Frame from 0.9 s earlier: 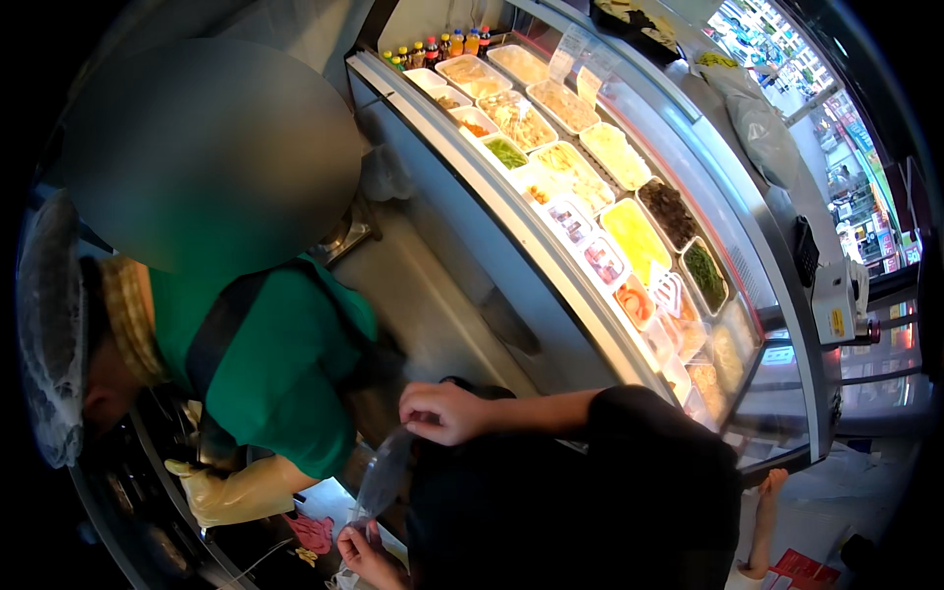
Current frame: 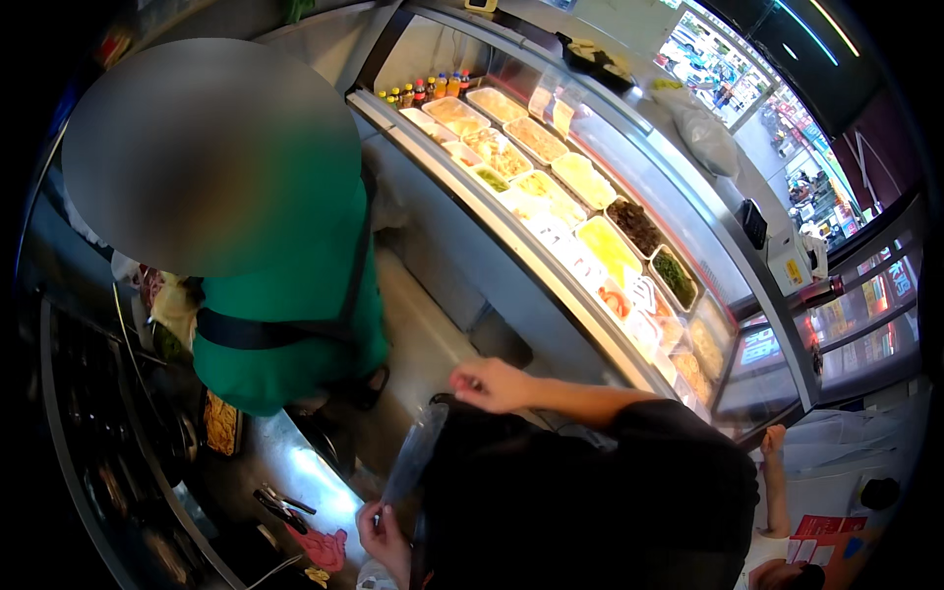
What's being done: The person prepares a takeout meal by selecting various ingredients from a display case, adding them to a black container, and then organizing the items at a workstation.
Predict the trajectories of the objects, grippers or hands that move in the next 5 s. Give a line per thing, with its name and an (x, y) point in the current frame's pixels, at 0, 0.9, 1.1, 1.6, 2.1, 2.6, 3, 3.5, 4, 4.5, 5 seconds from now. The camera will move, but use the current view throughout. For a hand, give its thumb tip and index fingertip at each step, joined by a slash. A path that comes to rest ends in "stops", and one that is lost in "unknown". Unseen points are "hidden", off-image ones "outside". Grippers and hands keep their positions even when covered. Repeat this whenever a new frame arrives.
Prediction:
black takeout container: (597, 62) (597, 62) (597, 62) (596, 63) (589, 59) (550, 31) (409, 40) (289, 101) (239, 117) (218, 164) (212, 181)
left hand: (384, 511)/(380, 507) (377, 402)/(372, 402) (372, 410)/(368, 411) (379, 418)/(369, 421) (368, 429)/(361, 434) (359, 439)/(354, 447) (359, 454)/(357, 463) (406, 459)/(411, 465) (466, 420)/(469, 423) (484, 406)/(487, 409) (494, 405)/(497, 407)
right hand: (461, 390)/(458, 382) (644, 88)/(640, 99) (634, 89)/(630, 98) (633, 86)/(629, 93) (626, 85)/(618, 85) (591, 55)/(583, 57) (454, 52)/(447, 51) (323, 98)/(323, 98) (269, 107)/(270, 108) (240, 152)/(245, 148) (235, 176)/(234, 174)

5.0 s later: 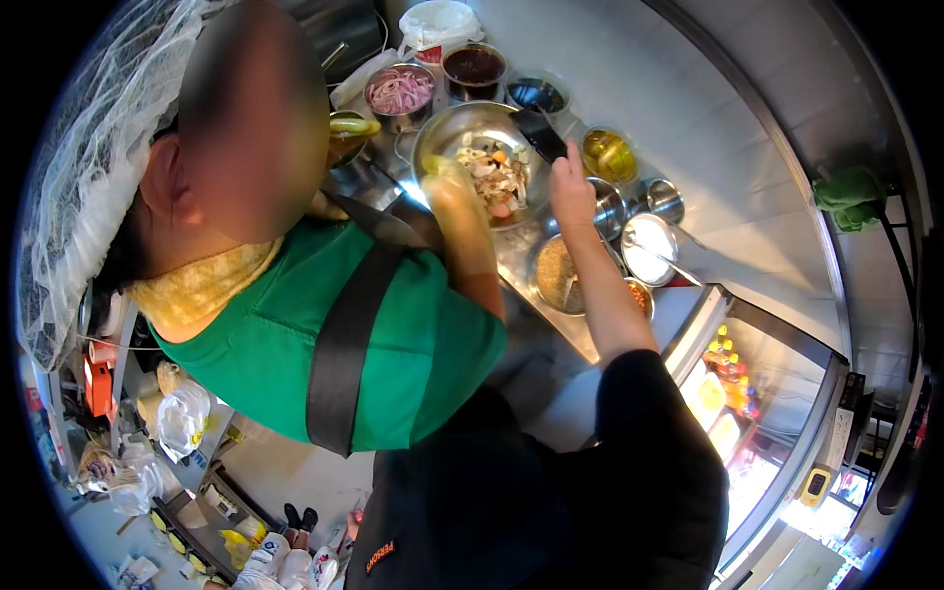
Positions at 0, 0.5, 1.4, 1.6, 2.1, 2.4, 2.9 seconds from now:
black takeout container: (540, 134) (608, 148) (238, 413) (268, 334) (230, 290) (214, 263) (208, 264)
clear plastic lid: hidden hidden (279, 447) (279, 456) (220, 446) (193, 444) hidden
left hand: (356, 502)/(354, 504) (324, 485)/(322, 487) (279, 469)/(277, 472) (272, 482)/(272, 484) (208, 474)/(209, 471) (154, 408)/(161, 410) (166, 352)/(170, 354)
right hand: (558, 171)/(560, 168) (628, 199)/(634, 214) (299, 472)/(301, 476) (309, 366)/(311, 372) (261, 303)/(266, 308) (237, 273)/(240, 276) (221, 277)/(233, 281)

